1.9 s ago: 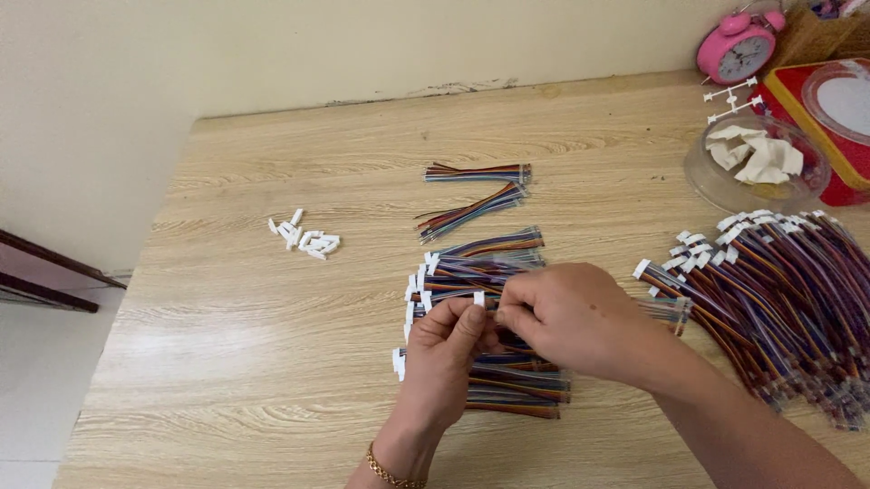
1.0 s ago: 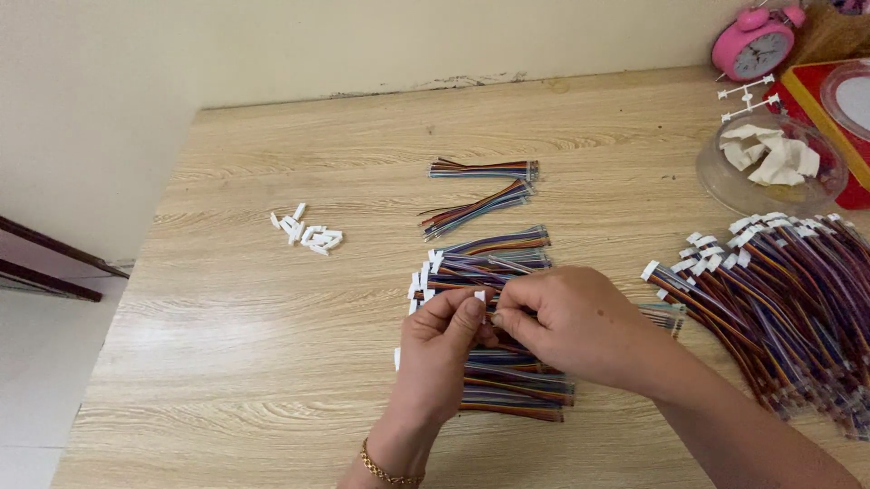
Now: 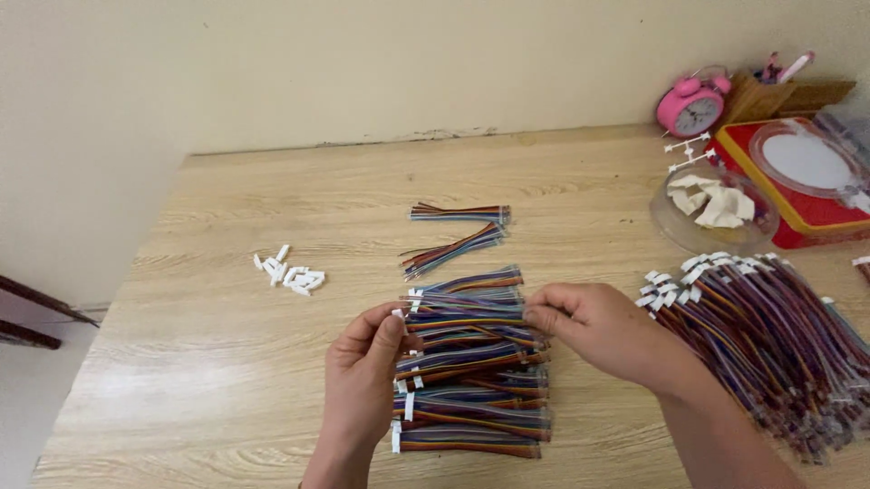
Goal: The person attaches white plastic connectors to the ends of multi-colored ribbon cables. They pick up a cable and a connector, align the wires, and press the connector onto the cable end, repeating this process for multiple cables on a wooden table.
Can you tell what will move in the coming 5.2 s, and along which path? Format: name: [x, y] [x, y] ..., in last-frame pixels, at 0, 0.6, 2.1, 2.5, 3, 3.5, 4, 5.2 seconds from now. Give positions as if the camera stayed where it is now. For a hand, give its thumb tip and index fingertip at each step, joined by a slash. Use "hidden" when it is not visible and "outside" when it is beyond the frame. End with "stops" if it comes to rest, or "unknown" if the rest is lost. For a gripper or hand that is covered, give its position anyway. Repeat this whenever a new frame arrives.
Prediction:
thin loose purple wires: [469, 302] [471, 273] [463, 287] [485, 302] [484, 301] [485, 308] [477, 308] [486, 313]
left hand: [395, 319]/[407, 307] [464, 302]/[462, 289] [466, 302]/[476, 302] [473, 309]/[486, 299] [461, 302]/[473, 310] [469, 311]/[471, 317] [463, 311]/[469, 315] [476, 335]/[475, 299]
right hand: [523, 317]/[530, 325] [520, 297]/[516, 302] [485, 313]/[476, 301] [494, 320]/[490, 315] [502, 319]/[502, 325] [498, 323]/[496, 327] [487, 319]/[492, 321] [495, 321]/[495, 330]

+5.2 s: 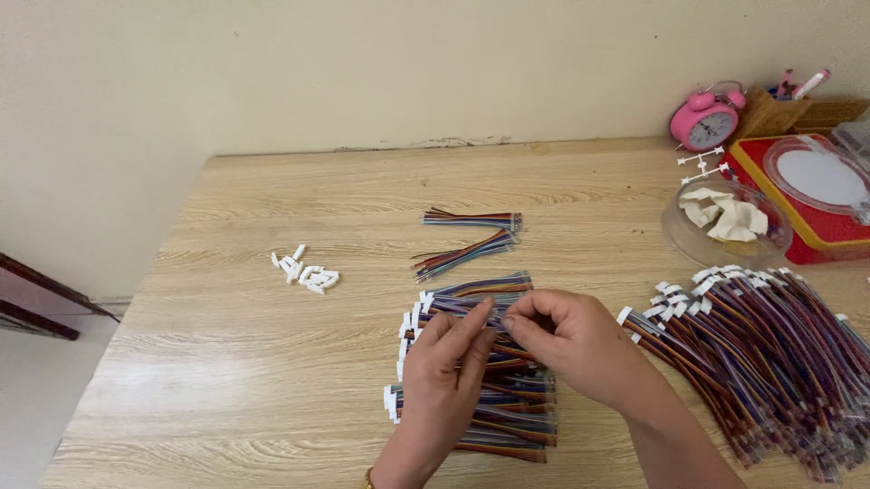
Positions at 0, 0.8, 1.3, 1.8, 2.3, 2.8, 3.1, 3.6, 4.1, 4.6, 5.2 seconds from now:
multi-colored ribbon cable with white connector: [500, 342] [550, 356] [552, 351] [557, 357] [566, 357] [568, 357] [569, 358] [572, 358] stops
thin loose purple wires: [500, 314] [507, 318] [499, 333] [499, 336] hidden hidden hidden hidden hidden hidden hidden
left hand: [490, 335]/[490, 300] [480, 334]/[491, 338] [470, 325]/[477, 334] [474, 327]/[481, 337] [473, 327]/[484, 335] [474, 327]/[483, 341] [473, 329]/[482, 342] [478, 330]/[492, 334] [483, 332]/[493, 335] [480, 332]/[488, 340] [475, 328]/[489, 335]
right hand: [509, 322]/[508, 331] [514, 323]/[520, 329] [507, 344]/[519, 347] [510, 342]/[521, 346] [504, 346]/[518, 342] [506, 342]/[520, 339] [509, 348]/[521, 344] stops

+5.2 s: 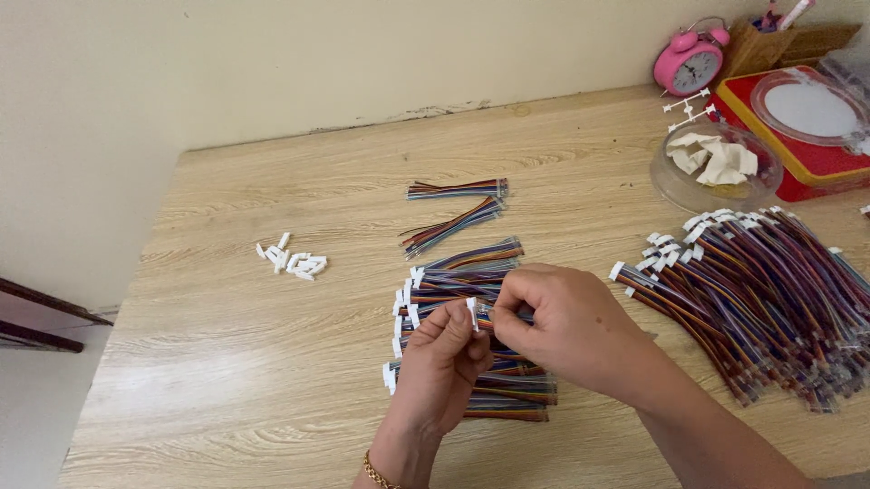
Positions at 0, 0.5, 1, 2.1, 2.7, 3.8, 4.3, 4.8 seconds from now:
left hand: [459, 306]/[474, 312] [464, 309]/[473, 321] [464, 308]/[477, 318] [465, 310]/[479, 309] [472, 313]/[485, 312] [479, 319]/[485, 309] stops

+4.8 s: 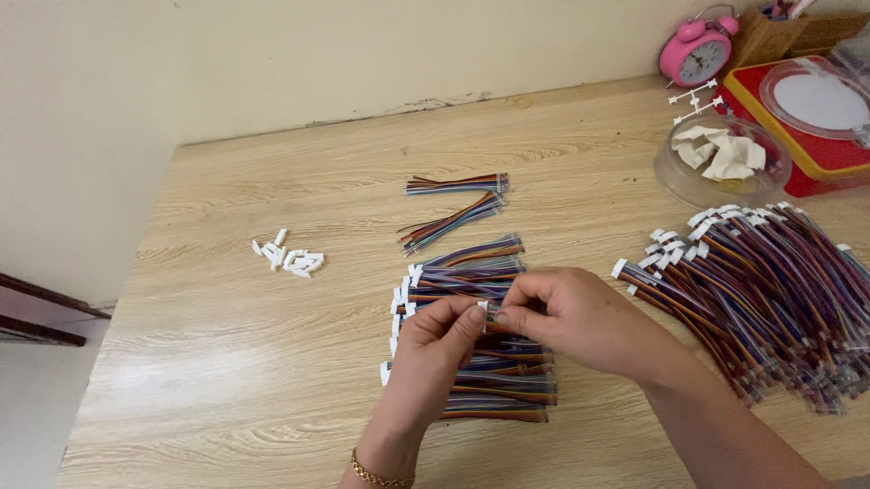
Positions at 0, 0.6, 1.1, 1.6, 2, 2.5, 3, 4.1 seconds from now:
multi-colored ribbon cable with white connector: [560, 327] [559, 331] [548, 318] [560, 313] [561, 316] [558, 315] [560, 310] [537, 275]
left hand: [480, 310]/[489, 311] [476, 313]/[483, 321] [461, 301]/[467, 308] [460, 300]/[472, 293] [466, 303]/[478, 296] [467, 303]/[473, 290] [469, 305]/[480, 298] [434, 295]/[441, 290]
right hand: [501, 321]/[512, 318] [503, 327]/[514, 326] [496, 336]/[512, 311] [505, 323]/[517, 309] [505, 319]/[514, 304] [507, 308]/[513, 300] [507, 299]/[521, 293] [588, 283]/[586, 271]

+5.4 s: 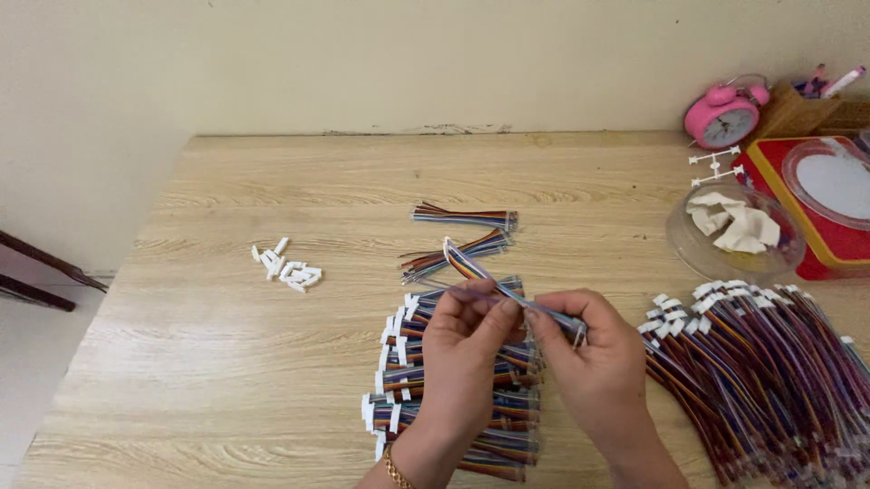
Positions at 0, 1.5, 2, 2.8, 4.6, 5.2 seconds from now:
multi-colored ribbon cable with white connector: [513, 293] [434, 273] [421, 294] [421, 294] hidden hidden
thin loose purple wires: [489, 295] [430, 289] [432, 270] [440, 287] hidden hidden
left hand: [507, 304]/[495, 289] [412, 285]/[388, 267] [412, 272]/[388, 248] [409, 283]/[412, 265] unknown
right hand: [535, 317]/[541, 305] [487, 290]/[479, 274] [456, 296]/[450, 286] [455, 293]/[455, 296] unknown

